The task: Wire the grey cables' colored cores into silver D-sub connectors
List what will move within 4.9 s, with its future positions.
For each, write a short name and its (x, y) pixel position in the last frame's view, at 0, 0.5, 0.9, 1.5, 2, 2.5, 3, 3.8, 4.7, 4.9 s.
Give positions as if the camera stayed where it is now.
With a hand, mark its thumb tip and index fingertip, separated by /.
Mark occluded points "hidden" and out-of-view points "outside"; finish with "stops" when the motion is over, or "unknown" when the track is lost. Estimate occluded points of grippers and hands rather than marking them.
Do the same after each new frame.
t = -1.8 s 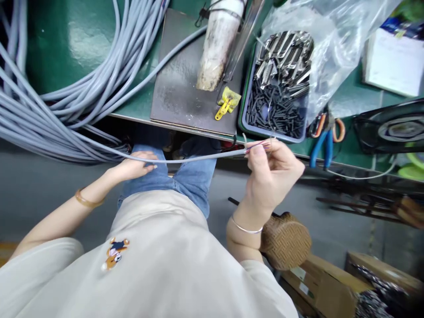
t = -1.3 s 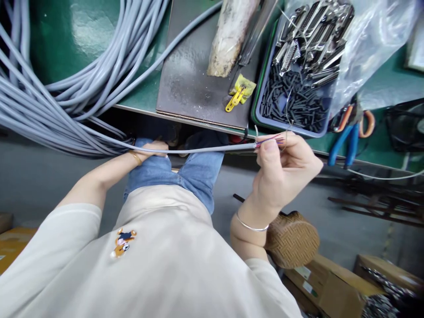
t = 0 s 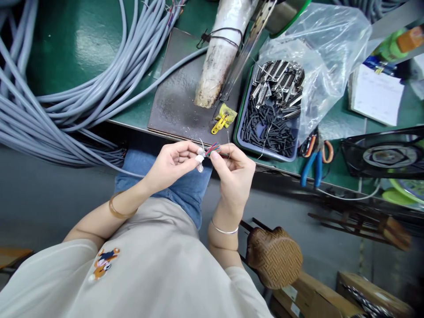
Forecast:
thin solder wire: (262, 154) (261, 153) (263, 153) (261, 154) (272, 155) (263, 152) (260, 154) (260, 154) (259, 154) (255, 155)
left hand: (209, 160)/(203, 157) (205, 156)/(200, 152) (207, 152)/(201, 160) (212, 158)/(199, 162) (203, 161)/(203, 161) (205, 152)/(199, 154) (207, 158)/(202, 153) (207, 163)/(203, 159) (210, 166)/(201, 165) (212, 168)/(203, 167)
right hand: (210, 153)/(210, 154) (214, 153)/(211, 156) (220, 151)/(215, 152) (209, 154)/(209, 157) (212, 155)/(209, 161) (218, 151)/(220, 136) (210, 155)/(212, 155) (208, 156)/(208, 158) (210, 156)/(207, 155) (215, 154)/(213, 160)

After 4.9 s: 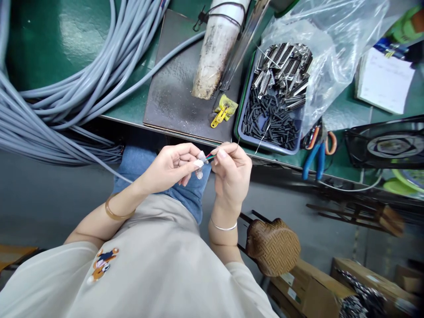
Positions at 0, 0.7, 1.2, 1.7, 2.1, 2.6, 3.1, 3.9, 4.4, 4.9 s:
grey cable with colored cores: (189, 161) (186, 159) (188, 159) (188, 158) (185, 157) (186, 158) (186, 162) (170, 164) (160, 169) (171, 165)
thin solder wire: (257, 149) (266, 145) (263, 147) (264, 146) (269, 146) (267, 146) (261, 148) (264, 145) (271, 154) (265, 155)
left hand: (211, 164)/(202, 163) (206, 158)/(200, 155) (208, 158)/(200, 156) (206, 159)/(199, 156) (201, 161)/(202, 159) (201, 161)/(203, 160) (208, 167)/(197, 166) (186, 167)/(178, 167) (170, 171)/(165, 170) (187, 166)/(178, 165)
right hand: (215, 149)/(212, 155) (214, 148)/(211, 152) (213, 147)/(213, 147) (214, 150)/(212, 151) (216, 154)/(211, 153) (214, 157)/(212, 155) (211, 158)/(208, 158) (247, 151)/(233, 153) (221, 170)/(211, 163) (190, 171)/(192, 162)

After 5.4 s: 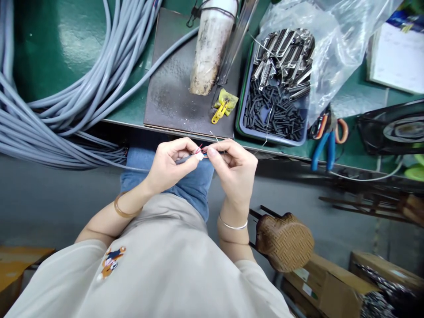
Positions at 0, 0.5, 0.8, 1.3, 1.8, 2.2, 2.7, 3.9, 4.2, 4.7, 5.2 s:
grey cable with colored cores: (185, 159) (181, 154) (179, 151) (178, 152) (178, 152) (178, 152) (178, 153) (181, 162) (180, 160) (163, 165) (152, 165)
left hand: (204, 158)/(197, 160) (202, 148)/(192, 152) (198, 144)/(190, 149) (199, 145)/(188, 150) (202, 148)/(190, 150) (199, 147)/(191, 151) (198, 148)/(189, 154) (199, 158)/(198, 162) (201, 157)/(195, 160) (180, 164)/(180, 168) (181, 184)/(187, 186)
right hand: (207, 149)/(204, 154) (204, 148)/(202, 153) (210, 149)/(204, 153) (210, 151)/(206, 142) (209, 151)/(204, 143) (210, 149)/(204, 142) (204, 152)/(202, 150) (202, 152)/(201, 158) (231, 145)/(219, 148) (220, 165)/(206, 153) (213, 168)/(205, 155)

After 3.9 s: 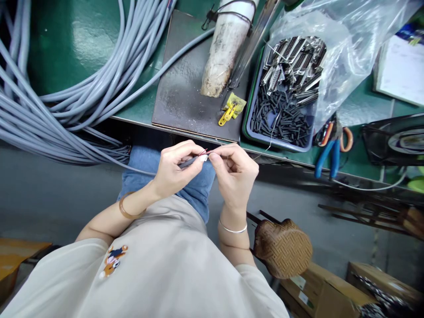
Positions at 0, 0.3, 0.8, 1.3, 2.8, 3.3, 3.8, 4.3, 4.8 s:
grey cable with colored cores: (187, 162) (188, 160) (171, 163) (160, 164) (183, 155) (192, 151) (190, 149) (191, 147) (190, 141)
silver D-sub connector: hidden hidden hidden hidden (275, 72) (253, 156) (235, 140) (218, 142) (226, 127)
thin solder wire: (269, 147) (271, 146) (274, 149) (274, 151) (300, 78) (302, 122) (284, 127) (277, 132) (281, 129)
left hand: (206, 159)/(205, 163) (209, 157)/(203, 161) (188, 164)/(186, 168) (189, 183)/(193, 186) (209, 151)/(199, 153) (214, 154)/(204, 155) (211, 150)/(203, 152) (213, 149)/(206, 150) (214, 139)/(209, 144)
right hand: (210, 153)/(208, 159) (240, 147)/(227, 150) (229, 166)/(215, 154) (221, 170)/(214, 156) (288, 73)/(292, 79) (261, 155)/(268, 166) (246, 143)/(255, 153) (224, 145)/(231, 153) (236, 139)/(236, 142)

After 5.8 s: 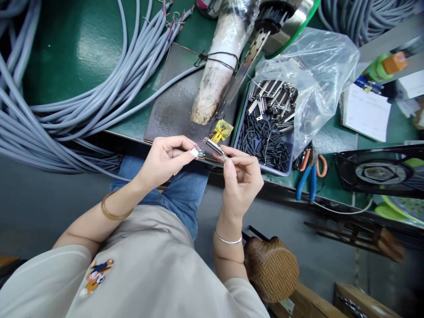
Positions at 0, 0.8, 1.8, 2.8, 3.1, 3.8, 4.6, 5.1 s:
grey cable with colored cores: (180, 153) (186, 143) (185, 143) (187, 144) (186, 148) (186, 145) stops
silver D-sub connector: (215, 148) (213, 141) (213, 141) (212, 140) (211, 142) (211, 139) stops
thin solder wire: (265, 161) (260, 159) (261, 157) stops
left hand: (202, 155)/(196, 158) (208, 144)/(200, 149) (208, 144)/(200, 148) (204, 142)/(199, 149) (202, 147)/(200, 152) (203, 143)/(200, 148) (203, 141)/(199, 147) (204, 140)/(198, 146)
right hand: (224, 161)/(223, 163) (216, 155)/(219, 160) (218, 155)/(217, 161) (212, 151)/(213, 156) (212, 154)/(213, 157) (213, 152)/(213, 154) (212, 149)/(213, 152) (210, 150)/(211, 153)

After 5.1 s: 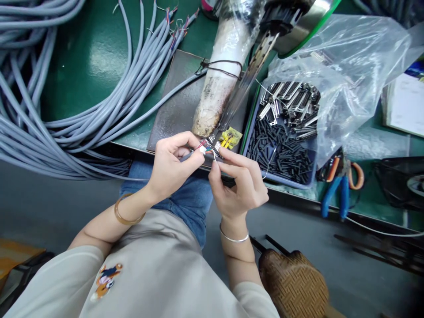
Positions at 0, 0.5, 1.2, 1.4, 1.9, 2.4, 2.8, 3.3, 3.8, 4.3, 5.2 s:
grey cable with colored cores: (185, 155) (186, 163) (187, 157) (188, 160) (185, 165) (185, 158) (187, 156) (186, 155) (187, 155) (187, 153) (189, 162)
silver D-sub connector: (214, 148) (210, 154) (212, 149) (214, 151) (213, 159) (210, 151) (211, 148) (210, 148) (212, 148) (210, 146) (206, 152)
thin solder wire: (267, 172) (269, 176) (266, 172) (275, 171) (276, 181) (267, 176) (268, 173) (270, 173) (269, 172) (268, 172) (272, 172)
left hand: (206, 152)/(199, 159) (207, 164)/(198, 164) (206, 157)/(198, 159) (206, 162)/(197, 162) (206, 168)/(195, 168) (206, 161)/(196, 161) (208, 157)/(198, 157) (208, 154)/(197, 154) (209, 155)/(198, 156) (210, 153)/(197, 155) (210, 165)/(197, 164)
right hand: (213, 162)/(213, 166) (216, 165)/(217, 169) (212, 161)/(215, 168) (225, 166)/(224, 167) (222, 174)/(223, 177) (215, 168)/(216, 174) (218, 164)/(219, 169) (218, 162)/(219, 168) (217, 161)/(219, 166) (214, 160)/(214, 167) (216, 162)/(218, 168)

